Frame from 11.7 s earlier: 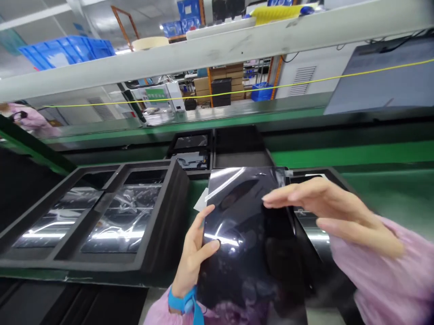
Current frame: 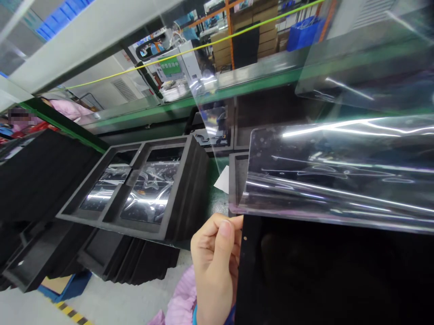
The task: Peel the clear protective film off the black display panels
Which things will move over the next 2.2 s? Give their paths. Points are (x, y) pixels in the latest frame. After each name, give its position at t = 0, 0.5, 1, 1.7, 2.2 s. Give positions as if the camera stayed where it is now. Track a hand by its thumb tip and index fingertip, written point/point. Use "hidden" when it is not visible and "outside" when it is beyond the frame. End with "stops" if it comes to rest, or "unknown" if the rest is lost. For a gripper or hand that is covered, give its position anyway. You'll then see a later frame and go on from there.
black display panel: (339, 239) (348, 236) (345, 229) (271, 200) (266, 207)
clear protective film: hidden hidden (307, 135) (268, 197) (265, 203)
left hand: (235, 217)/(239, 246) (242, 224)/(244, 223) (222, 200)/(246, 197) (238, 203)/(238, 184) (229, 202)/(237, 194)

